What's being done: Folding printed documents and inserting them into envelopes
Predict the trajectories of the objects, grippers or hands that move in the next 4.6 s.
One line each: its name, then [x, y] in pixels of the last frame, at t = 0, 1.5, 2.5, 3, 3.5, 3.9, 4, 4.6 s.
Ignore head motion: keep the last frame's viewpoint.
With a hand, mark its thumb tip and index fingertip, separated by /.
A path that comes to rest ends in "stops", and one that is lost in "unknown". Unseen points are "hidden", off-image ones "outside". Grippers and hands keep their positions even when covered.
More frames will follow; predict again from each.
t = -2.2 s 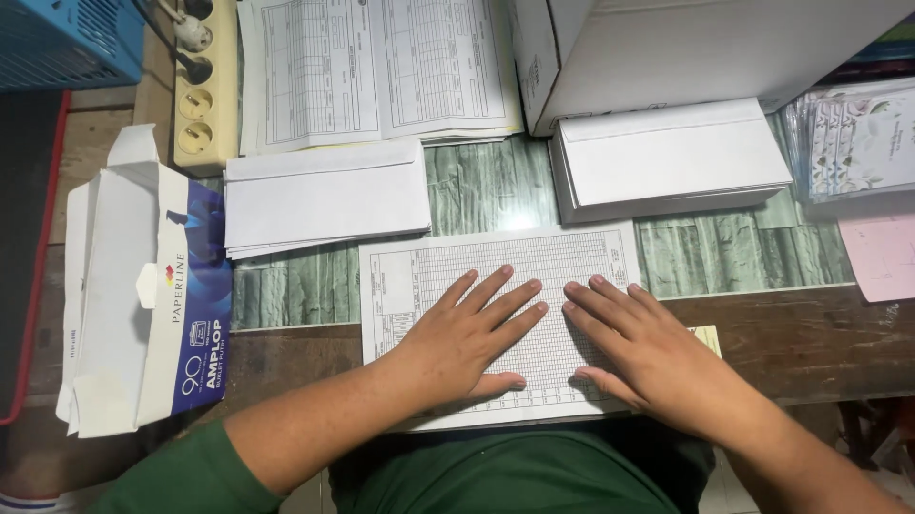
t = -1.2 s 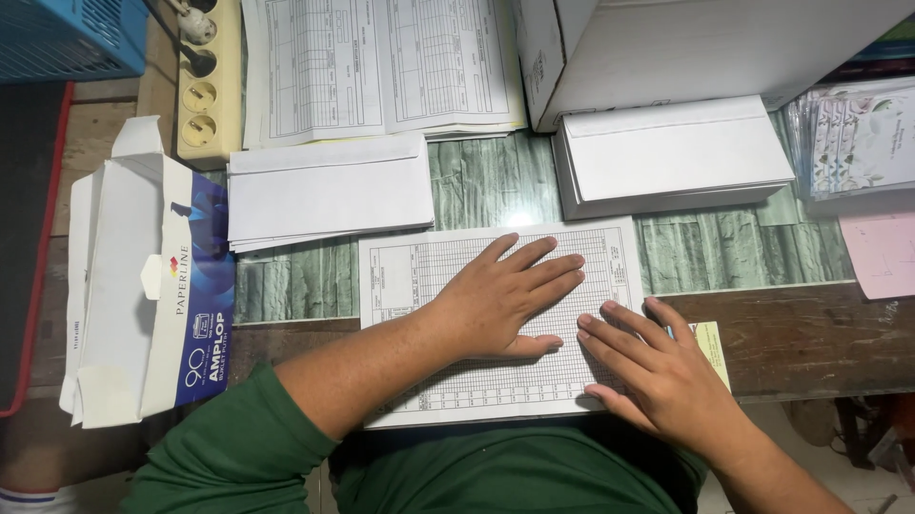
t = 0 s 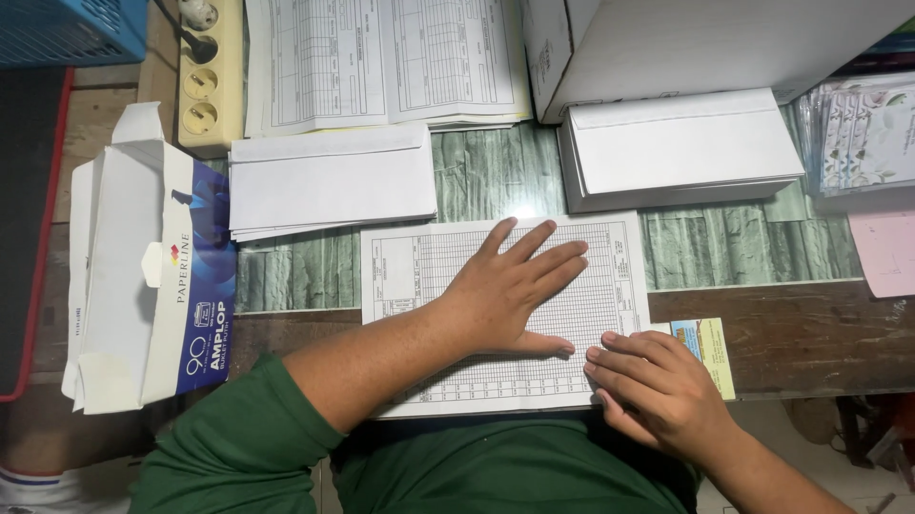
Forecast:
printed sheet with dense grid: [506, 316] [506, 316] [506, 316] [509, 330] [508, 346] [519, 365] [520, 365] [516, 320]
left hand: [571, 356]/[584, 257] [571, 341]/[581, 236] [537, 362]/[557, 275] [474, 399]/[473, 309] [401, 461]/[423, 377] [380, 446]/[396, 415] [365, 430]/[364, 390] [383, 287]/[333, 217]
right hand: [595, 388]/[588, 371] [595, 423]/[593, 398] [569, 379]/[582, 291] [578, 385]/[586, 299] [663, 413]/[620, 350] [706, 402]/[684, 380] [739, 363]/[731, 340] [645, 263]/[650, 208]

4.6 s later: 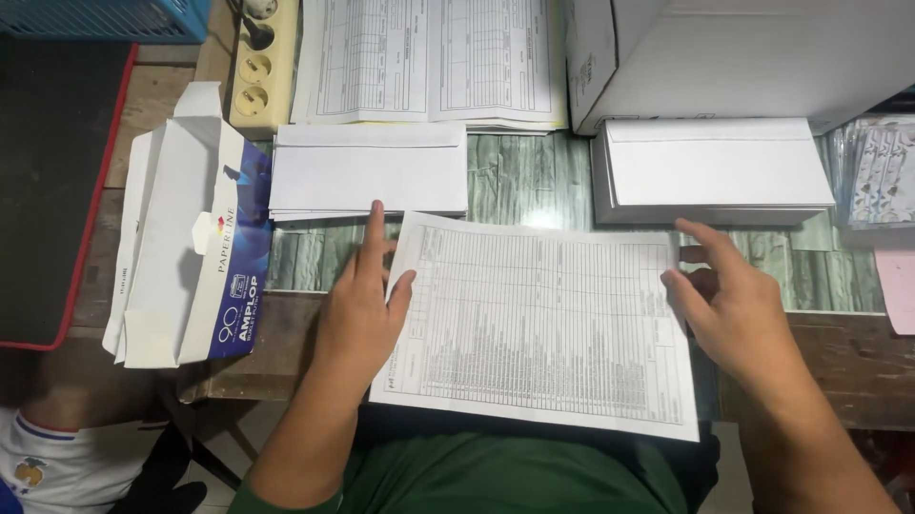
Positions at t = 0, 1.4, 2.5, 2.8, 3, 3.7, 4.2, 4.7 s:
printed sheet with dense grid: [538, 321] [533, 318] [533, 318] [533, 318] [544, 336] [486, 310] [560, 225] [492, 90]
left hand: [412, 277]/[373, 205] [565, 403]/[538, 309] [539, 439]/[557, 383] [515, 438]/[547, 394] [499, 408]/[530, 387] [458, 348]/[465, 344] [374, 272]/[362, 201] [312, 105]/[283, 63]
right hand: [670, 278]/[679, 224] [538, 311]/[530, 245] [552, 308]/[531, 244] [542, 309]/[529, 247] [571, 309]/[554, 258] [655, 396]/[617, 326] [745, 212]/[787, 154] [670, 159]/[755, 48]

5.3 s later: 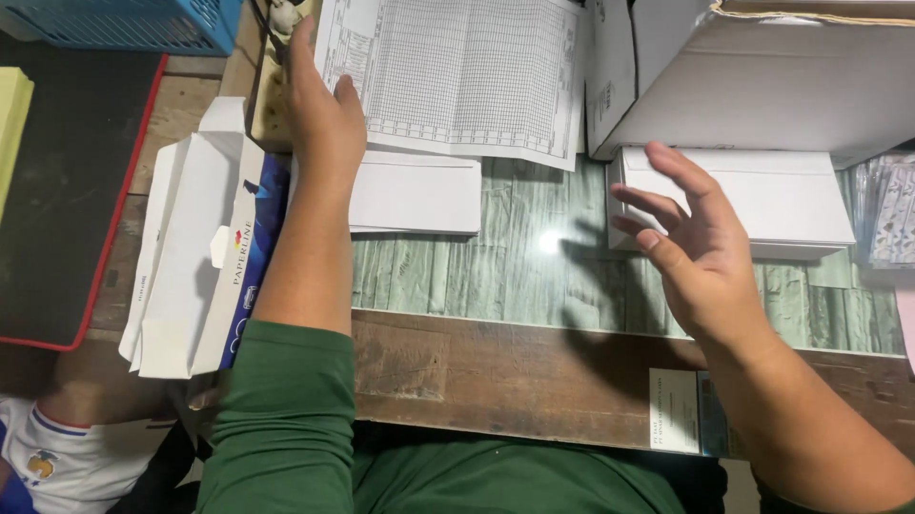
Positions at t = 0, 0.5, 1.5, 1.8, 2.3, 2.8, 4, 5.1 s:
white envelope: [746, 194] [746, 194] [729, 190] [735, 193] [743, 184] [553, 266] [581, 229] [632, 209]
left hand: [337, 82]/[307, 20] [341, 101]/[317, 22] [417, 123]/[412, 108] [422, 113]/[418, 94] [538, 219]/[549, 172] [536, 257]/[534, 206] [523, 241]/[523, 212] [461, 193]/[477, 212]
right hand: [644, 232]/[656, 163] [599, 264]/[585, 221] [719, 236]/[714, 221] [745, 239]/[731, 218] [802, 195]/[781, 193] [544, 321]/[539, 322] [582, 274]/[577, 255] [656, 234]/[664, 196]

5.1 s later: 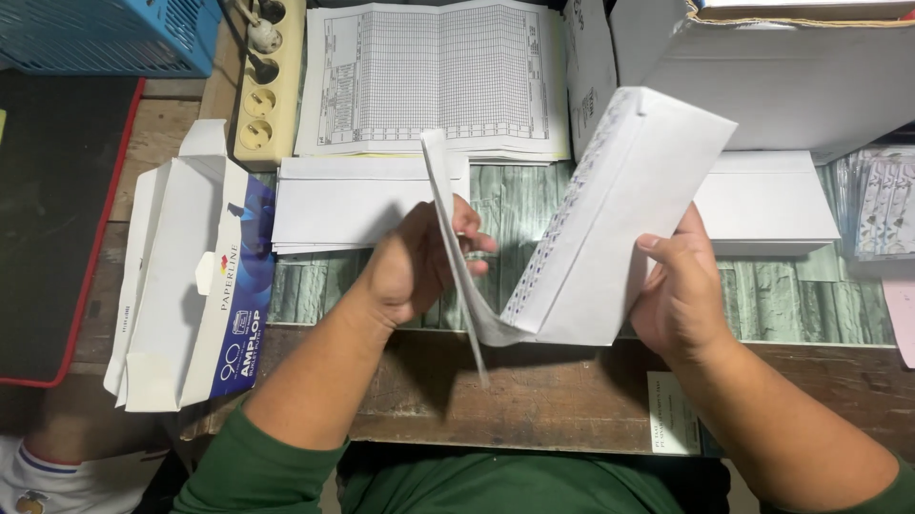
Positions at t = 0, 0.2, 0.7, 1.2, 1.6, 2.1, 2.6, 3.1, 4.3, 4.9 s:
white envelope: [620, 221] [578, 236] [565, 230] [562, 247] [529, 236] [517, 282] [496, 234] [367, 190] [370, 200] [370, 200]
creased printed form with oval logo: [457, 264] [487, 292] [501, 275] [526, 273] [541, 306] [560, 391] [560, 376] [558, 355] [566, 310] [537, 258]
left hand: [449, 207]/[466, 226] [477, 238]/[488, 259] [484, 240]/[495, 246] [512, 268]/[517, 261] [490, 256]/[487, 236] [540, 320]/[510, 227] [477, 313]/[498, 203] [387, 268]/[398, 230] [537, 294]/[533, 288] [468, 217]/[475, 204]
right hand: [645, 240]/[651, 201] [608, 244]/[625, 197] [598, 255]/[640, 183] [629, 281]/[574, 215] [616, 253]/[603, 257] [622, 304]/[593, 327] [609, 297]/[594, 308] [605, 271]/[592, 281] [594, 262]/[593, 238] [620, 257]/[607, 200]

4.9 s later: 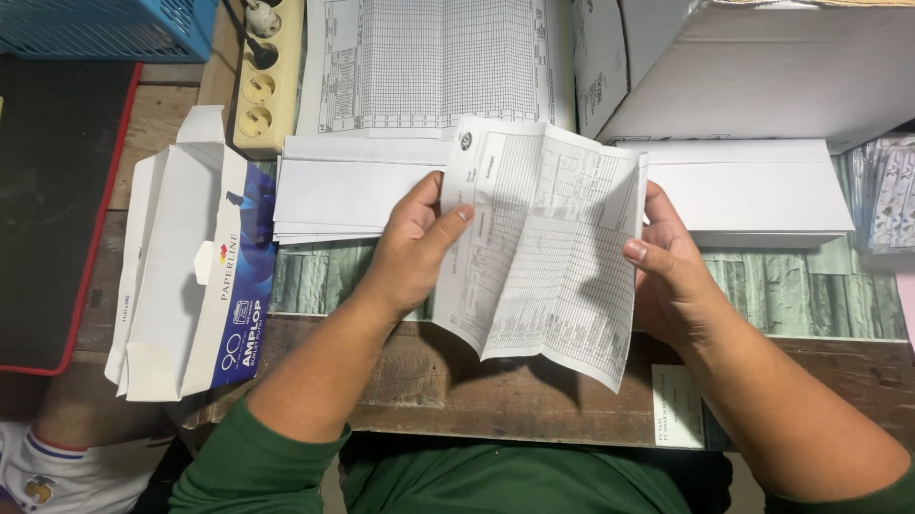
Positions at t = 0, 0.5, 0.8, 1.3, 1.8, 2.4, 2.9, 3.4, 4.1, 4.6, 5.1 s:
creased printed form with oval logo: [540, 248] [543, 232] [552, 222] [525, 350] [495, 355] [485, 344] [502, 344] [523, 347] stops
left hand: [471, 206]/[478, 193] [443, 180]/[447, 169] [471, 212]/[446, 155] [437, 348]/[380, 228] [502, 384]/[499, 315] [498, 398]/[503, 327] [510, 382]/[500, 309] [511, 395]/[485, 314] [496, 392]/[410, 298] [536, 396]/[512, 283] [489, 383]/[435, 276]
right hand: [626, 248]/[613, 189] [603, 244]/[598, 202] [663, 206]/[641, 193] [637, 340]/[645, 245] [631, 384]/[672, 303] [516, 408]/[532, 304] [510, 413]/[531, 314] [548, 407]/[573, 322] [586, 410]/[626, 315] [534, 366]/[549, 278] [597, 365]/[621, 286]

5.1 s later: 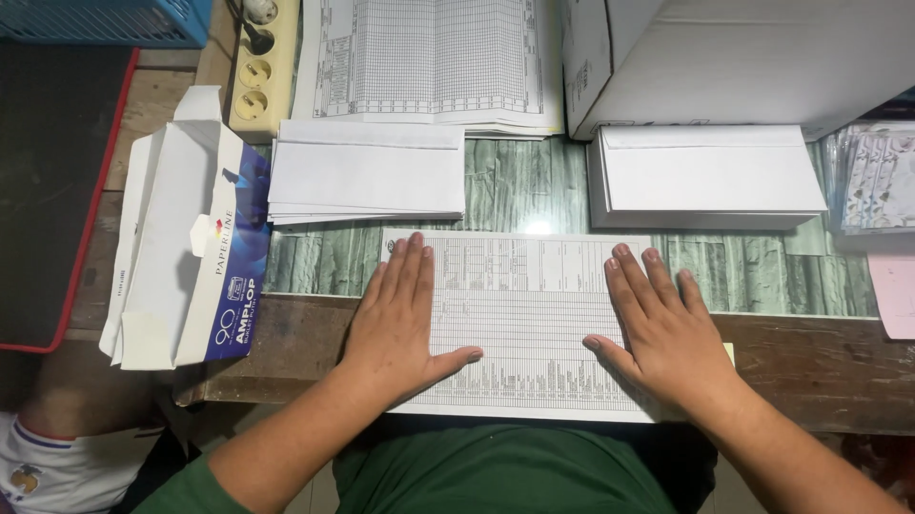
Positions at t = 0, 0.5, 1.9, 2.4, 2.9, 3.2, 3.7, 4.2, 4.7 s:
left hand: [481, 358]/[428, 254] [526, 394]/[509, 300] [504, 365]/[478, 262] [501, 360]/[479, 264] [501, 358]/[479, 262] [502, 361]/[480, 263] [501, 357]/[480, 262] [494, 361]/[469, 262] [515, 372]/[503, 297]
right hand: [585, 342]/[609, 266] [522, 374]/[529, 300] [689, 272]/[689, 219] unknown

